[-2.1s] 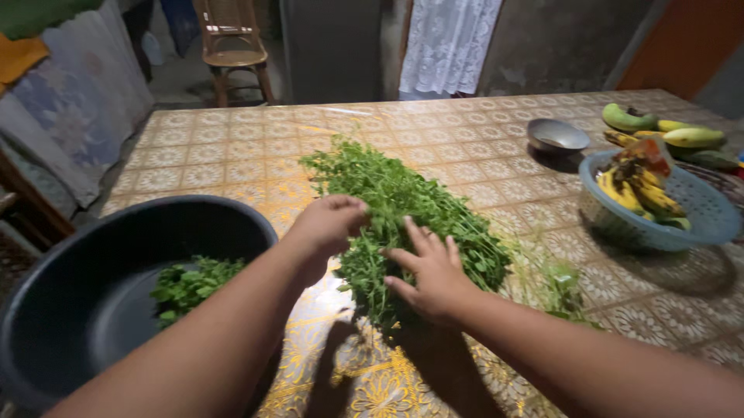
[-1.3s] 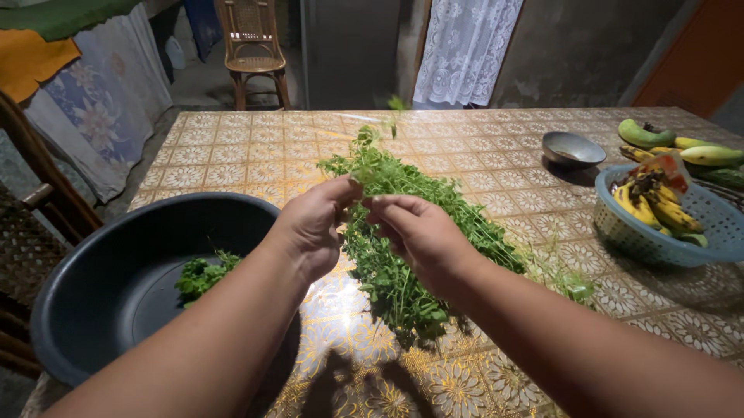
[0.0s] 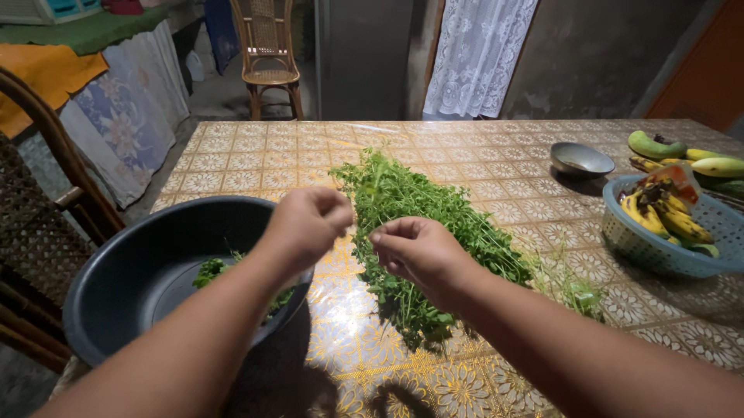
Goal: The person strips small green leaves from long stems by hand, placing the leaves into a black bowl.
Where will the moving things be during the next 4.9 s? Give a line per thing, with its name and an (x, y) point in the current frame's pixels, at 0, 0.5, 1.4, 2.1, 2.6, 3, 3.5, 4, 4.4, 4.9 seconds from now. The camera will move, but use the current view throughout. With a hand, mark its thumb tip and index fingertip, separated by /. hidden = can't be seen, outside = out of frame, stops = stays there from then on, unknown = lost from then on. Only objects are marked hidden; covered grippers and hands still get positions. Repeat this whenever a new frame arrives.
leafy green stem: (377, 209) (371, 229) (360, 218) (371, 226) (365, 229) (360, 233) (354, 246) (378, 248) (510, 247) (560, 306)
left hand: (353, 222)/(353, 224) (366, 240)/(358, 230) (291, 195)/(307, 192) (364, 223)/(367, 216) (346, 218)/(346, 222) (352, 228)/(354, 217) (354, 247)/(343, 246) (266, 231)/(257, 238) (384, 242)/(383, 236) (450, 259)/(432, 249)
right hand: (375, 236)/(375, 240) (371, 263)/(376, 263) (375, 239)/(380, 244) (381, 228)/(383, 236) (372, 234)/(377, 237) (373, 235)/(365, 241) (358, 246)/(355, 250) (382, 251)/(378, 253) (492, 243)/(492, 255) (551, 289)/(590, 287)

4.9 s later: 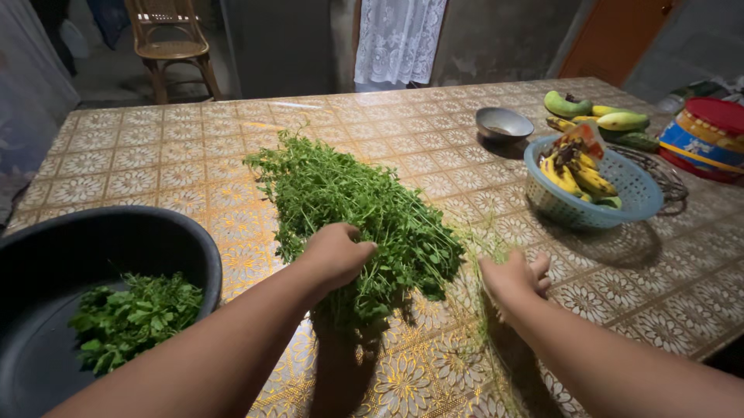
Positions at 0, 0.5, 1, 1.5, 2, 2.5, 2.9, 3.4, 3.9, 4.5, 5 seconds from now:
leafy green stem: hidden (353, 230) (266, 166) (227, 150) (267, 202) (297, 215) (298, 225) (297, 222) (299, 242) (294, 222) (293, 232)
left hand: (374, 246)/(356, 236) (357, 225)/(361, 204) (240, 142)/(229, 111) (183, 107)/(172, 87) (241, 179)/(237, 151) (283, 242)/(291, 245) (284, 255)/(281, 249) (250, 223)/(256, 226) (295, 262)/(287, 248) (228, 225)/(240, 224) (286, 246)/(290, 242)
right hand: (479, 258)/(513, 250) (374, 285)/(360, 258) (352, 293)/(344, 254) (349, 275)/(336, 246) (282, 218)/(275, 231) (300, 215)/(291, 220) (294, 248)/(297, 235) (295, 269)/(295, 250) (306, 259)/(302, 248) (311, 233)/(311, 242) (311, 249)/(309, 258)

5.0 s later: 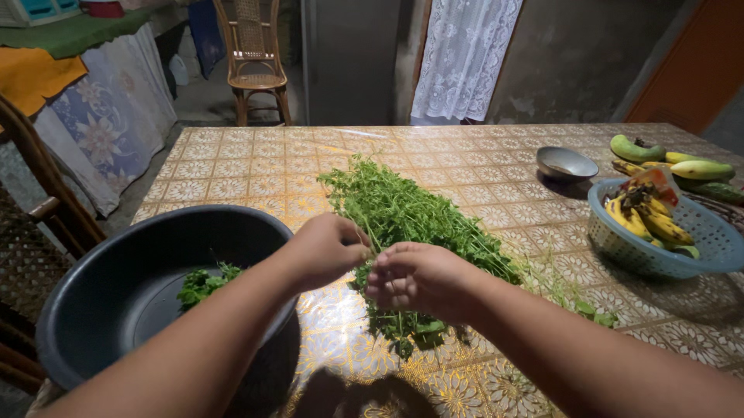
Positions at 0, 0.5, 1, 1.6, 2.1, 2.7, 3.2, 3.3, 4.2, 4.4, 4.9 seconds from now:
leafy green stem: (372, 242) (371, 245) (371, 249) (367, 259) (362, 253) (362, 257) (440, 254) (475, 255) hidden hidden hidden
left hand: (365, 253)/(367, 251) (342, 232)/(345, 240) (354, 256)/(362, 249) (324, 238)/(315, 237) (325, 220)/(327, 218) (358, 263)/(348, 257) (287, 237)/(242, 207) (333, 246)/(312, 219) (387, 220)/(403, 230) (382, 215)/(400, 224) (379, 247)/(385, 228)
right hand: (387, 258)/(385, 265) (380, 253)/(379, 259) (379, 264)/(381, 269) (377, 269)/(375, 271) (375, 252)/(374, 257) (367, 258)/(367, 263) (444, 253)/(447, 261) (472, 253)/(470, 266) (474, 255)/(479, 251) (406, 275)/(404, 275) (398, 273)/(400, 277)

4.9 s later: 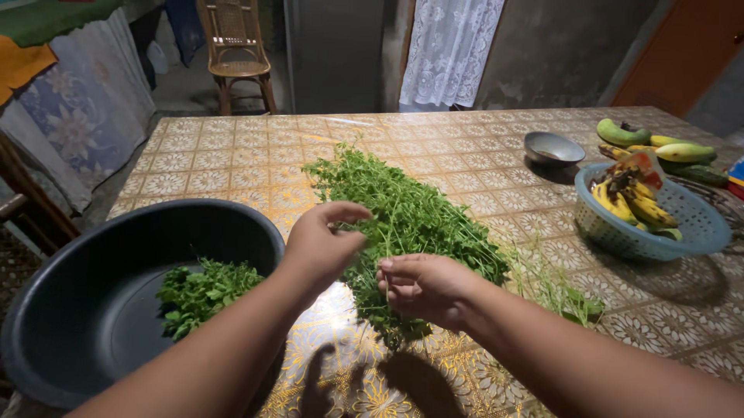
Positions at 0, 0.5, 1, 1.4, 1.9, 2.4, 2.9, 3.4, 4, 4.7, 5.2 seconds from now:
leafy green stem: (385, 246) (376, 270) (379, 268) (384, 273) (375, 278) hidden hidden hidden hidden hidden hidden
leafy green stem: hidden hidden hidden hidden hidden (378, 238) (350, 180) (368, 211) (365, 232) (361, 234) (364, 238)
left hand: (364, 238)/(370, 219) (366, 279)/(359, 277) (367, 256)/(369, 261) (380, 279)/(379, 276) (338, 259)/(341, 257) (383, 291)/(376, 278) (369, 295)/(382, 260) (368, 193)/(372, 218) (364, 236)/(365, 239) (325, 248)/(330, 247) (346, 234)/(356, 228)
right hand: (384, 264)/(386, 268) (377, 270)/(381, 279) (383, 287)/(380, 288) (387, 287)/(385, 293) (384, 283)/(374, 293) (387, 263)/(380, 273) (389, 223)/(376, 237) (388, 237)/(379, 244) (387, 244)/(389, 249) (387, 247)/(388, 252) (382, 247)/(384, 247)

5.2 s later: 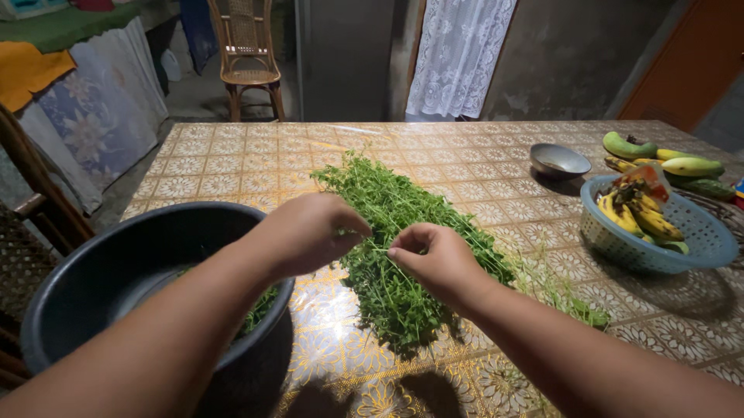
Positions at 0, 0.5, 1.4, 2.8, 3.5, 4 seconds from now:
leafy green stem: (374, 244) (376, 260) (365, 245) hidden hidden hidden
leafy green stem: hidden hidden hidden hidden (346, 169) (352, 209)
left hand: (357, 239)/(366, 234) (375, 274)/(365, 261) (334, 235)/(335, 241) (391, 265)/(394, 251) (336, 159)/(330, 150) (358, 184)/(334, 167)
right hand: (391, 253)/(393, 254) (374, 271)/(374, 267) (373, 266)/(372, 263) (468, 273)/(471, 245) (397, 287)/(394, 282) (359, 253)/(359, 251)

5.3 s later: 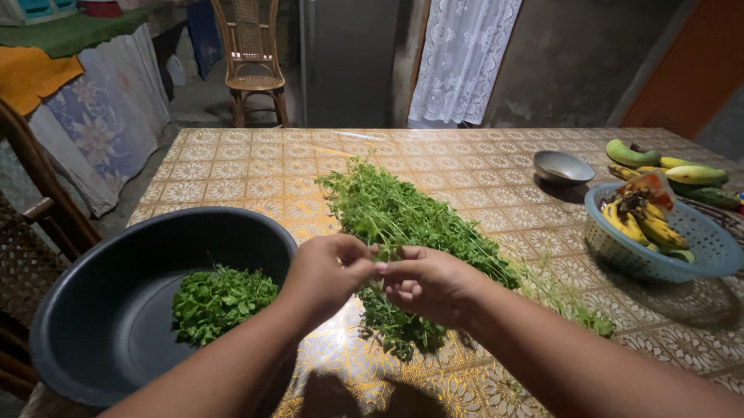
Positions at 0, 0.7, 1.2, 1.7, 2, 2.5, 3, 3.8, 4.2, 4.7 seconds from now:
leafy green stem: (379, 253) (375, 264) (383, 268) (376, 246) (380, 243) (376, 240) (374, 221) (373, 206) (373, 214) (375, 224)
left hand: (371, 267)/(369, 262) (374, 260)/(373, 265) (383, 284)/(371, 279) (342, 236)/(358, 232) (371, 236)/(373, 235) (369, 269)/(365, 260) (320, 221)/(322, 226) (357, 196)/(358, 202) (371, 208)/(372, 208) (305, 201)/(312, 206)
right hand: (383, 268)/(381, 259) (384, 278)/(378, 262) (386, 276)/(384, 273) (391, 267)/(388, 268) (387, 268)/(385, 272) (375, 257)/(376, 252) (381, 237)/(384, 239) (388, 216)/(384, 218) (388, 216)/(384, 226) (387, 227)/(382, 237)

